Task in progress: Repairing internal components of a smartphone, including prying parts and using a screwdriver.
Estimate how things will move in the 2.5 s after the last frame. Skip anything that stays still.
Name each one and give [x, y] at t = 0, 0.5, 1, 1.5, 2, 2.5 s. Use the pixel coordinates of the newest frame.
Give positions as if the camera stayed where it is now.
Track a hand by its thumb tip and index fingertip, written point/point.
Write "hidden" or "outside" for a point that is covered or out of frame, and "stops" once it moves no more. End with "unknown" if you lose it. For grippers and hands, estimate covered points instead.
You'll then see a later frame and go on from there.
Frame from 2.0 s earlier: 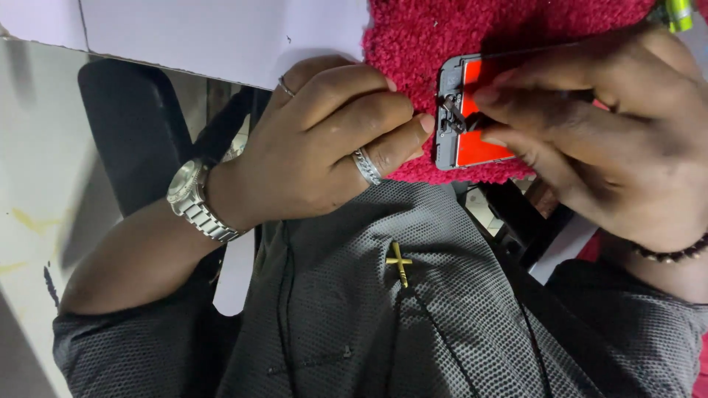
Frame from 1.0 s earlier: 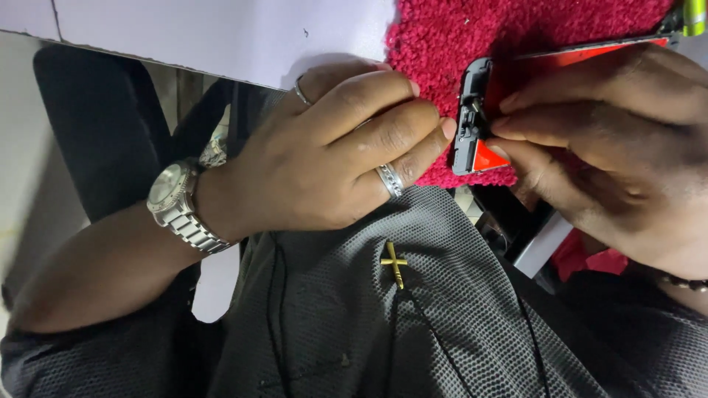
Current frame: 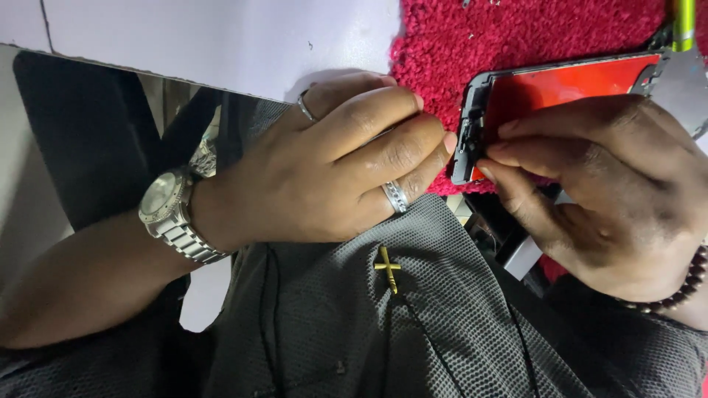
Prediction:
left hand: [436, 150]/[443, 130] [434, 168]/[453, 146] [444, 161]/[454, 140] [426, 156]/[439, 144] [409, 97]/[445, 139] [445, 198]/[450, 154]

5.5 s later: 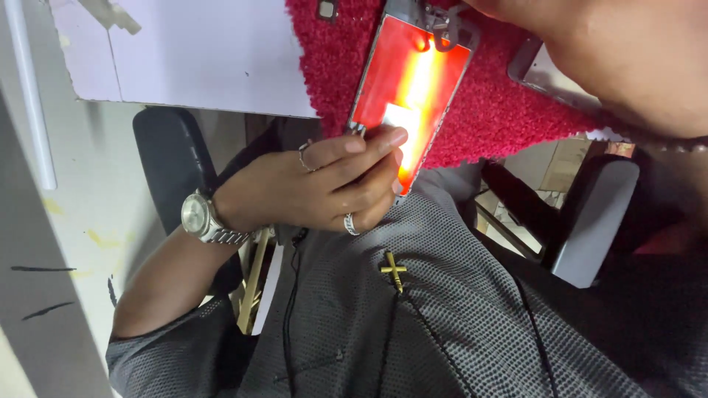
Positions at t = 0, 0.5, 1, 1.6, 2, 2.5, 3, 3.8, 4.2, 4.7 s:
phone screen assembly with red backing: [409, 97] [413, 104] [416, 111] [404, 111] [399, 107] [400, 102] [406, 96] stops
left hand: [377, 182]/[395, 177] [427, 99]/[445, 67] [409, 34]/[423, 20] [400, 33]/[412, 28] [415, 6]/[399, 23] [404, 4]/outside outside [418, 11]/outside [409, 22]/[435, 3] [441, 25]/[420, 19]

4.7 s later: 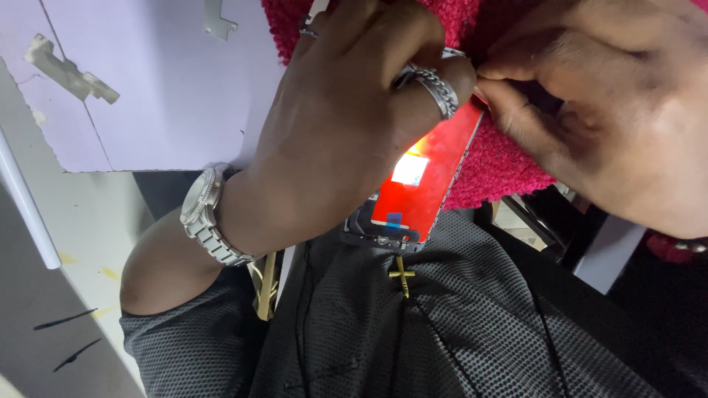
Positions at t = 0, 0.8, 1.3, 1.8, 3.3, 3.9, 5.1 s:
phone screen assembly with red backing: [416, 154] [426, 155] [427, 151] [423, 155] [448, 176] [438, 236] [415, 216]
green precision screwdriver: hidden hidden hidden outside hidden hidden [595, 44]
left hand: [455, 76]/[431, 69] [444, 86]/[427, 85] [438, 90]/[434, 75] [433, 94]/[443, 78] [415, 163]/[397, 59] [445, 209]/[452, 148] [412, 171]/[408, 141]
right hand: [471, 77]/[479, 70] [486, 61]/[500, 57] [497, 74]/[502, 54] [484, 122]/[484, 95] [459, 261]/[457, 260] [459, 307]/[451, 295] [580, 41]/[596, 75]

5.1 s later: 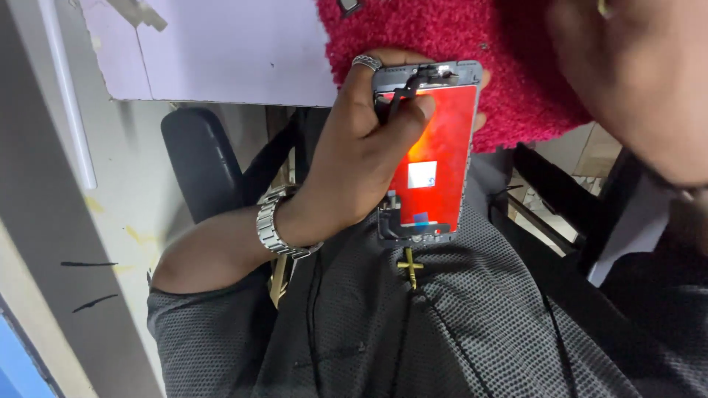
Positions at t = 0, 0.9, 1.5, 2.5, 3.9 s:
phone screen assembly with red backing: [427, 153] [423, 145] [422, 143] [435, 113] [441, 126]
green precision screwdriver: [604, 7] [487, 164] [482, 157] [597, 102] [577, 106]
left hand: [424, 102]/[421, 79] [426, 98]/[419, 65] [424, 97]/[418, 66] [432, 134]/[436, 93] [427, 151]/[443, 106]
right hand: [589, 1]/[606, 30] [464, 155]/[491, 155] [460, 151]/[481, 152] [569, 99]/[568, 86] [551, 99]/[565, 86]

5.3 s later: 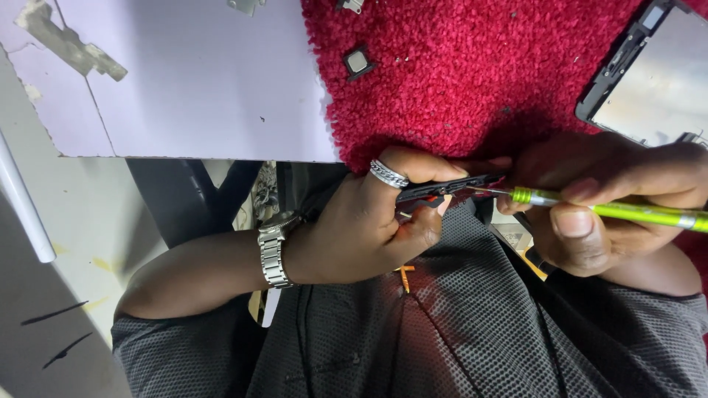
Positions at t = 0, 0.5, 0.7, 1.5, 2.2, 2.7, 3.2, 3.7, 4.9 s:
phone screen assembly with red backing: [448, 189] [448, 189] [448, 189] [446, 190] [446, 191] [461, 228] [534, 224] [496, 199] [483, 210]
green precision screwdriver: [603, 208] [603, 208] [602, 208] [600, 210] [597, 212] [636, 244] outside [659, 271] [609, 269]
left hand: [431, 211]/[451, 171] [432, 210]/[453, 171] [431, 210]/[452, 169] [431, 212]/[451, 169] [434, 212]/[451, 171] [453, 241]/[466, 203] [514, 237]/[537, 199] [492, 221]/[517, 177] [487, 226]/[502, 189]
right hand: [579, 200]/[573, 199] [574, 205]/[572, 196] [576, 202]/[569, 195] [570, 206]/[572, 191] [561, 212]/[569, 191] [587, 217]/[599, 194] [705, 295]/outside [618, 265]/[659, 245] [570, 258]/[602, 254]

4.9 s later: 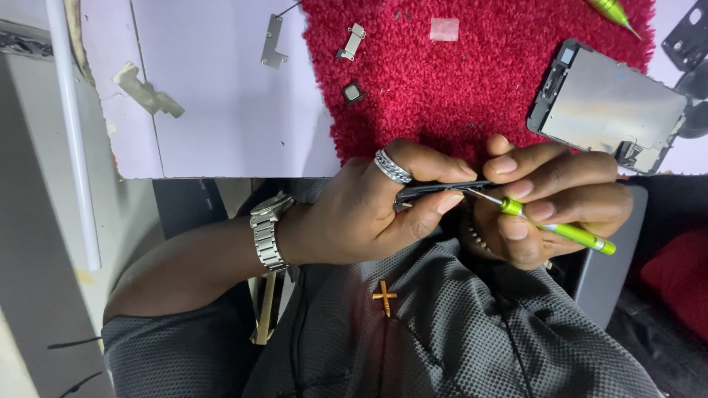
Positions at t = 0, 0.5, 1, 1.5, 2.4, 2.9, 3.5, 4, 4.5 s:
phone screen assembly with red backing: [445, 190] [444, 191] [444, 195] [441, 190] [440, 173] [437, 170] [440, 173] [440, 172] [439, 178]
green precision screwdriver: [548, 222] [542, 225] [542, 229] [550, 224] [560, 148] [543, 134] [529, 134] [533, 135] [526, 141]
left hand: [451, 204]/[457, 171] [448, 207]/[458, 173] [447, 207]/[457, 178] [443, 199]/[445, 172] [447, 193]/[447, 151] [440, 187]/[445, 148] [441, 189]/[439, 154] stops
right hand: [516, 218]/[541, 212] [508, 217]/[538, 215] [507, 224]/[542, 221] [532, 225]/[555, 211] [460, 166]/[501, 143] [454, 157]/[498, 132] [451, 166]/[488, 132] [457, 167]/[502, 134] [457, 169]/[496, 145]

